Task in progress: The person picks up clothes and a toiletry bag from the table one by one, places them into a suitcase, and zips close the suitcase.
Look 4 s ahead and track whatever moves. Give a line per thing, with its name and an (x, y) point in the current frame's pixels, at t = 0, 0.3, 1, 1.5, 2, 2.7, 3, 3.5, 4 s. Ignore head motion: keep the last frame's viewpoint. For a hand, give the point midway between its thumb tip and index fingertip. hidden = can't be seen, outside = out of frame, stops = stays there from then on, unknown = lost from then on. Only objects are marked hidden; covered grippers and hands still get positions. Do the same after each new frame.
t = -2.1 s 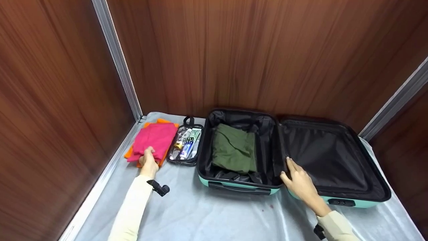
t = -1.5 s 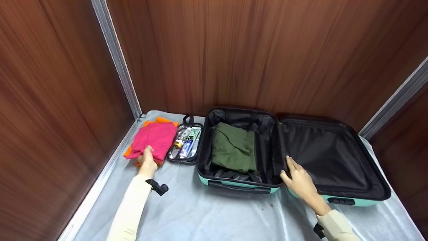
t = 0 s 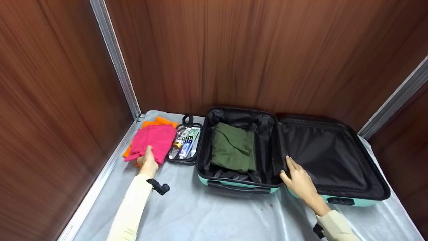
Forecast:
pink folded garment: (153, 143) (152, 142) (152, 142) (153, 140) (153, 136) (153, 134) (152, 133) (152, 131) (151, 129)
left hand: (153, 149) (152, 148) (149, 147) (148, 144) (146, 140) (146, 134) (146, 132) (145, 130) (145, 127)

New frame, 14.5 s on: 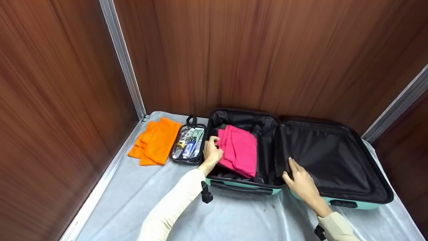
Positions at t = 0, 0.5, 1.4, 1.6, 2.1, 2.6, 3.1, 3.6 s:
left hand: (222, 144) (221, 142) (212, 137) (210, 137) (204, 140) (196, 142) (189, 142) unknown

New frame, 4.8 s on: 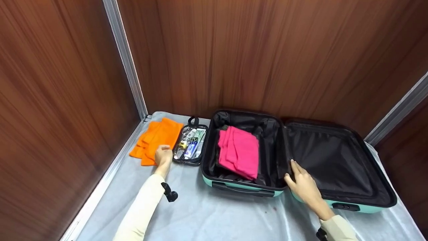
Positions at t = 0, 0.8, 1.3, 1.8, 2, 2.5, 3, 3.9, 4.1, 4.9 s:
left hand: (172, 147) (166, 154) (160, 157) (153, 159) (153, 159) (155, 151) (158, 149) (155, 152) stops

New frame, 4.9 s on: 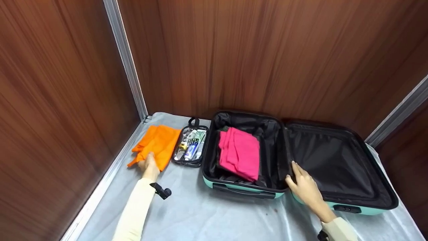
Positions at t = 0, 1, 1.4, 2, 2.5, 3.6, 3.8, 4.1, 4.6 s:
orange folded garment: (156, 146) (156, 146) (156, 146) (156, 144) (157, 142) (157, 136) (156, 134) (157, 131) hidden
left hand: (155, 151) (157, 153) (154, 154) (155, 151) (156, 148) (160, 136) (160, 133) (160, 128) unknown

